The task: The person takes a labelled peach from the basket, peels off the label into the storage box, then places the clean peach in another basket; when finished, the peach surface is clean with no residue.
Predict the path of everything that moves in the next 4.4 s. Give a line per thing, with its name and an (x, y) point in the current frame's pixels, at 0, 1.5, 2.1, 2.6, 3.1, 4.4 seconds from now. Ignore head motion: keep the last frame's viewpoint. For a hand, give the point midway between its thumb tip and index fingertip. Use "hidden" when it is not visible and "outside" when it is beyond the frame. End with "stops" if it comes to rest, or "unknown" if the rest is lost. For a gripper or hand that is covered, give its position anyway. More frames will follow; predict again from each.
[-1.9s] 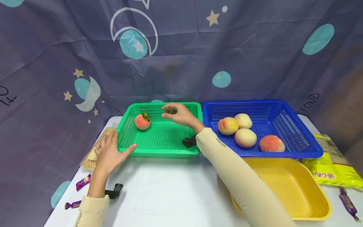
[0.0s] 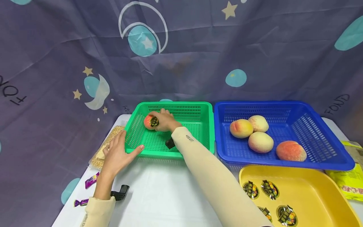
red-pink peach: (151, 122) (155, 118) (174, 126) (204, 176) (208, 188) (212, 188)
round black and gold label: (154, 121) (153, 119) (173, 125) (203, 177) (207, 186) (217, 190)
left hand: (137, 138) (137, 138) (139, 137) (182, 168) (205, 186) (218, 190)
right hand: (156, 122) (157, 119) (176, 126) (205, 176) (212, 187) (215, 190)

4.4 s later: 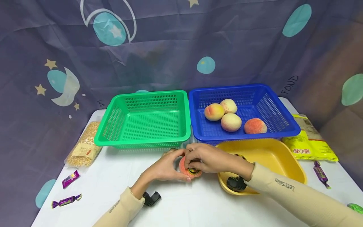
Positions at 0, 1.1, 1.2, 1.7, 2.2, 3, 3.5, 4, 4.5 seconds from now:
red-pink peach: (189, 167) (186, 168) (186, 168) (186, 168) (192, 169) (215, 119) (215, 121) (219, 119) (219, 123)
round black and gold label: (193, 168) (259, 161) stops
left hand: (196, 169) (190, 170) (190, 170) (190, 170) (197, 168) (222, 120) (222, 122) (226, 120) (225, 125)
right hand: (192, 169) (265, 159) (265, 160) (265, 160) (284, 124) (284, 120) unknown

